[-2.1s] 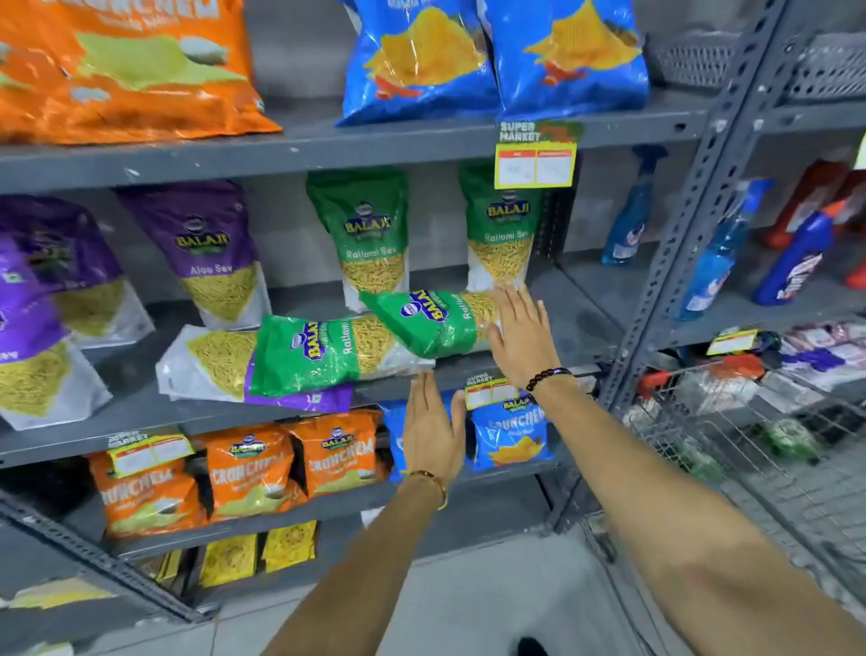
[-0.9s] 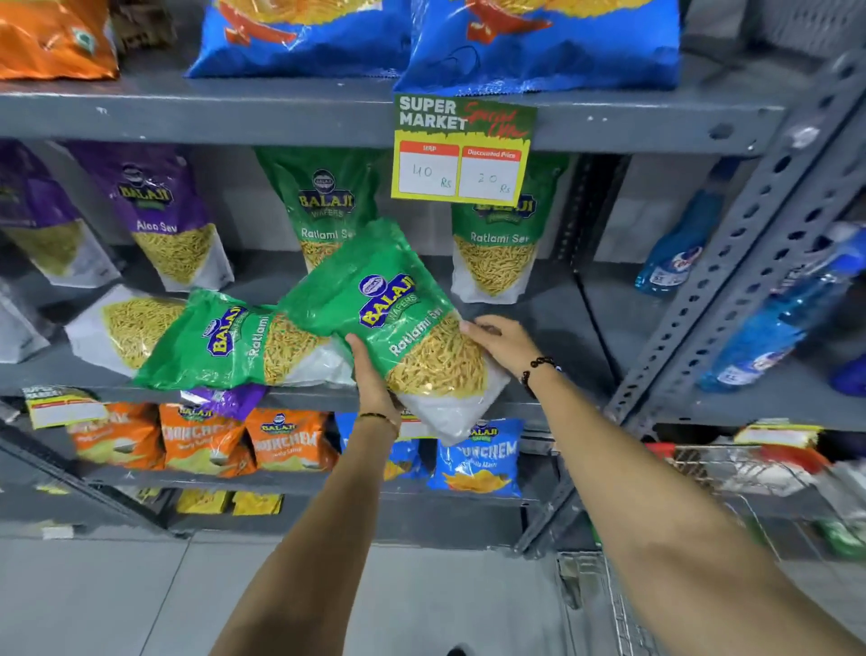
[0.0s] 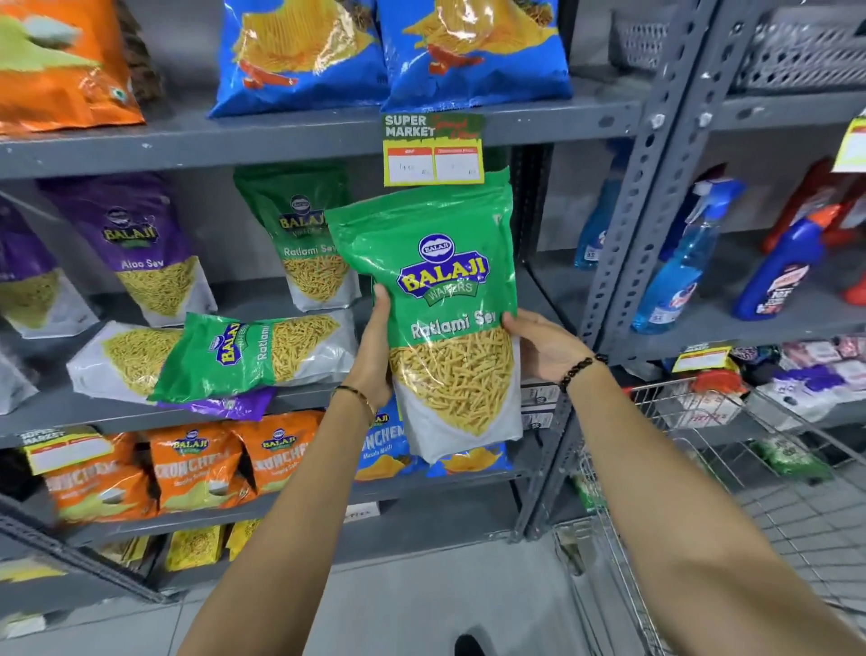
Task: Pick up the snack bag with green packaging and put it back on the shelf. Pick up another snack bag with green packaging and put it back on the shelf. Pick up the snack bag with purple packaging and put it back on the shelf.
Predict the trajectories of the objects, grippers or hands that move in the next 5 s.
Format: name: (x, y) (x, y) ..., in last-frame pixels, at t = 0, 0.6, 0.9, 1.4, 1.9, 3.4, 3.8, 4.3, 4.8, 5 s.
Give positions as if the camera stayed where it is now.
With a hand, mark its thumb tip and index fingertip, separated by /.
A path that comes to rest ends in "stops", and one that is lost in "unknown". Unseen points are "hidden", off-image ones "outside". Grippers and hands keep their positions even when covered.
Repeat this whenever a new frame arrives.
green Ratlami Sev snack bag: (444, 311) (471, 267) (472, 272) stops
green Ratlami Sev snack bag: (257, 354) (257, 354) (257, 354) (257, 354) (260, 352) (257, 303) (294, 286) (331, 276) stops
purple Aloo Sev snack bag: (146, 363) (146, 363) (146, 363) (146, 363) (146, 363) (146, 363) (146, 363) (146, 363) (170, 363) (141, 368)
left hand: (388, 287)/(425, 293) (433, 240)/(451, 248) (434, 258)/(445, 257) (363, 342)/(376, 350) (239, 362)/(272, 383) (201, 297)/(240, 299) (256, 291)/(281, 292) (298, 281)/(309, 278) (174, 329)/(177, 330) (158, 336)/(169, 334)
right hand: (497, 320)/(482, 318) (504, 266)/(499, 255) (506, 268)/(502, 260) (454, 334)/(458, 334) (301, 309)/(316, 301) (324, 322)/(317, 312) (355, 303)/(351, 298) (379, 298)/(379, 290) (359, 337)/(369, 337) (312, 380)/(305, 388)

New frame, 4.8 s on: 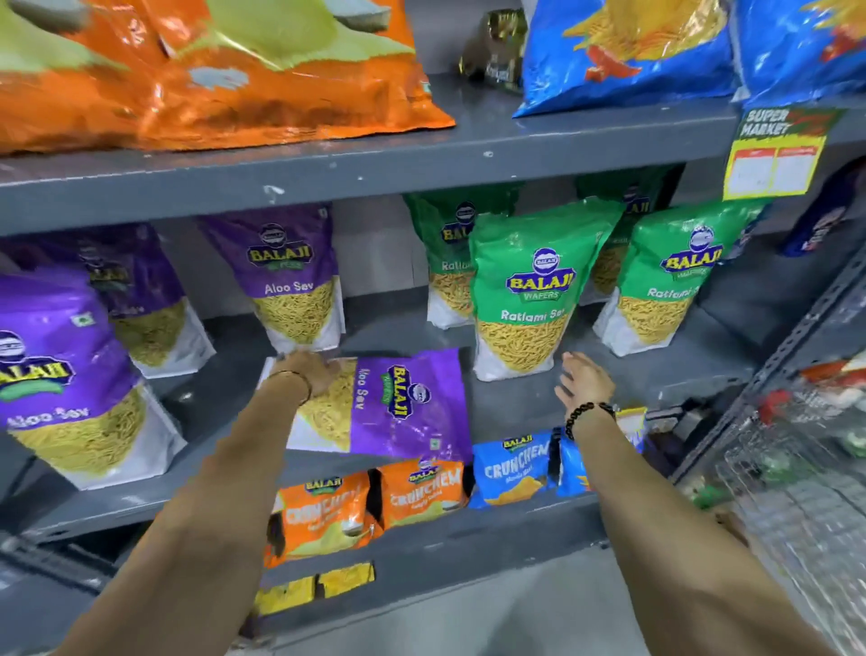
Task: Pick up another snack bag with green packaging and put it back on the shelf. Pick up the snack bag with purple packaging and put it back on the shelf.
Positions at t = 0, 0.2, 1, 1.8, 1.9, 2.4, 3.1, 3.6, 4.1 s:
purple Aloo Sev snack bag: (372, 403) (357, 414) (274, 396) (244, 355) (250, 352) (276, 343) (276, 346) (276, 344) (268, 345)
left hand: (335, 359)/(324, 359) (329, 370)/(326, 365) (279, 410)/(277, 413) (252, 384)/(258, 364) (253, 381)/(255, 364) (280, 429)/(268, 415) (251, 435)/(227, 421) (174, 461)/(55, 488) (168, 458)/(62, 481)
right hand: (562, 358)/(560, 357) (524, 411)/(513, 420) (356, 387)/(363, 379) (334, 331)/(341, 327) (341, 335)/(339, 329) (326, 422)/(348, 383) (325, 428)/(347, 386) (313, 428)/(342, 389) (308, 429)/(338, 390)

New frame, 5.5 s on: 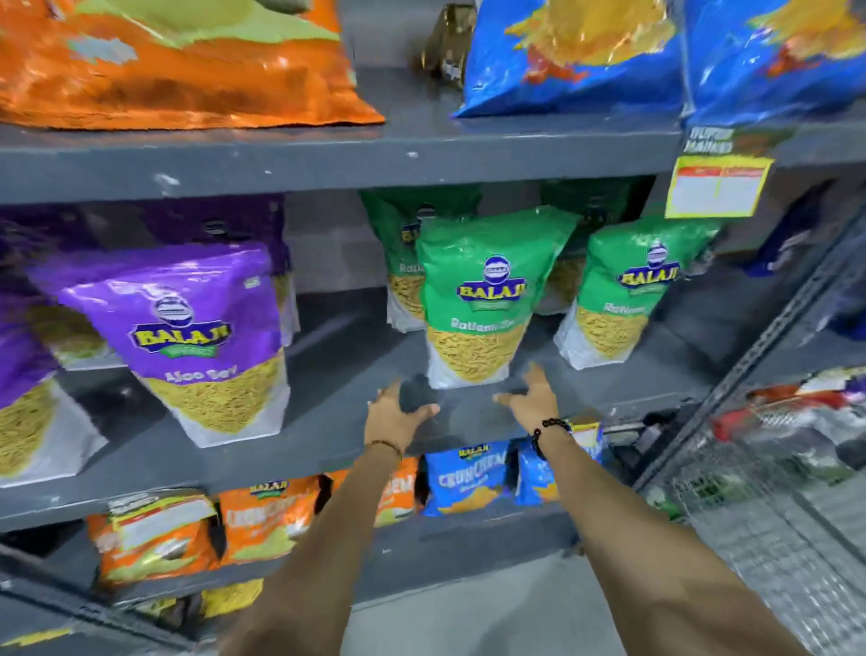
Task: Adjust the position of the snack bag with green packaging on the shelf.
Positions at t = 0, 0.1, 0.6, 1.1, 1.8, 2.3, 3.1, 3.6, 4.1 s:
green Ratlami Sev snack bag: (629, 293) (629, 293) (629, 293) (629, 293) (629, 293) (629, 293) (629, 293) (629, 293) (589, 298)
green Ratlami Sev snack bag: (484, 300) (484, 300) (459, 306) (461, 313) stops
left hand: (437, 406)/(400, 383) (449, 396)/(413, 372) (429, 391)/(410, 375) (435, 399)/(409, 382) (429, 395)/(409, 385) (430, 398)/(408, 387) (463, 430)/(436, 412) (579, 388)/(537, 363) (598, 364)/(562, 342)
right hand: (495, 394)/(529, 362) (495, 387)/(522, 353) (478, 384)/(484, 367) (478, 394)/(484, 374) (472, 393)/(479, 373) (473, 396)/(482, 375) (541, 419)/(553, 377) (621, 370)/(644, 344) (618, 364)/(618, 331)

